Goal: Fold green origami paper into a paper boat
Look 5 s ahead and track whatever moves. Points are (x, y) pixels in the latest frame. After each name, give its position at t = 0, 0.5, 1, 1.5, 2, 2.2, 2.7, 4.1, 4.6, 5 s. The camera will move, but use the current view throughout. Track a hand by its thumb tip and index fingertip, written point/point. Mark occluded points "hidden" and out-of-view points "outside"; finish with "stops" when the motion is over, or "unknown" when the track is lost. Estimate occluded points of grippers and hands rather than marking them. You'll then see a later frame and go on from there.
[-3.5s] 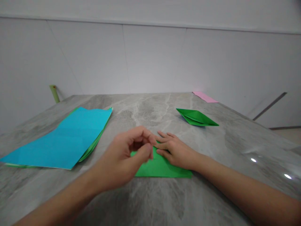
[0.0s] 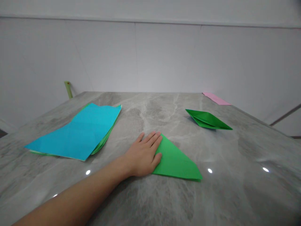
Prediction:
green origami paper being folded: (165, 161) (156, 157) (165, 157) (166, 155) (166, 155) (169, 158) (167, 157) (167, 162) (165, 151) (167, 150)
left hand: (162, 154)/(162, 138) (153, 146)/(159, 138) (155, 156)/(164, 151) (156, 157)/(165, 152) (156, 157)/(162, 147) (157, 163)/(165, 146) (159, 166)/(161, 129) (156, 153)/(156, 144) (150, 144)/(154, 147) (149, 166)/(169, 151)

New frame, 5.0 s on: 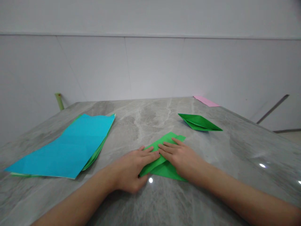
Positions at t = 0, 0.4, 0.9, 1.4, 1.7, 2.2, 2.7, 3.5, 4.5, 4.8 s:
green origami paper being folded: (162, 158) (163, 159) (160, 165) (161, 166) (162, 164) (162, 179) (162, 179) (161, 185) (163, 183) (169, 184)
left hand: (144, 177)/(164, 159) (157, 181)/(163, 166) (156, 175)/(165, 163) (156, 175)/(164, 160) (156, 173)/(164, 160) (162, 185)/(165, 173) (160, 192)/(165, 181) (158, 200)/(166, 187) (160, 157)/(163, 155) (161, 159)/(163, 161)
right hand: (165, 158)/(157, 154) (171, 166)/(158, 151) (171, 165)/(156, 158) (166, 151)/(161, 146) (168, 141)/(164, 136) (159, 156)/(160, 132) (161, 149)/(164, 126) (165, 144)/(164, 126) (161, 145)/(163, 128) (161, 143)/(162, 128)

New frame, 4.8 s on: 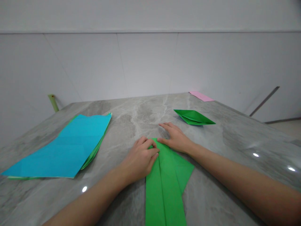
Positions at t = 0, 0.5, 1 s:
left hand: (157, 154)/(160, 156) (160, 169)/(164, 174) (157, 172)/(164, 171)
right hand: (158, 139)/(159, 124) (158, 140)/(157, 126) (155, 147)/(156, 128)

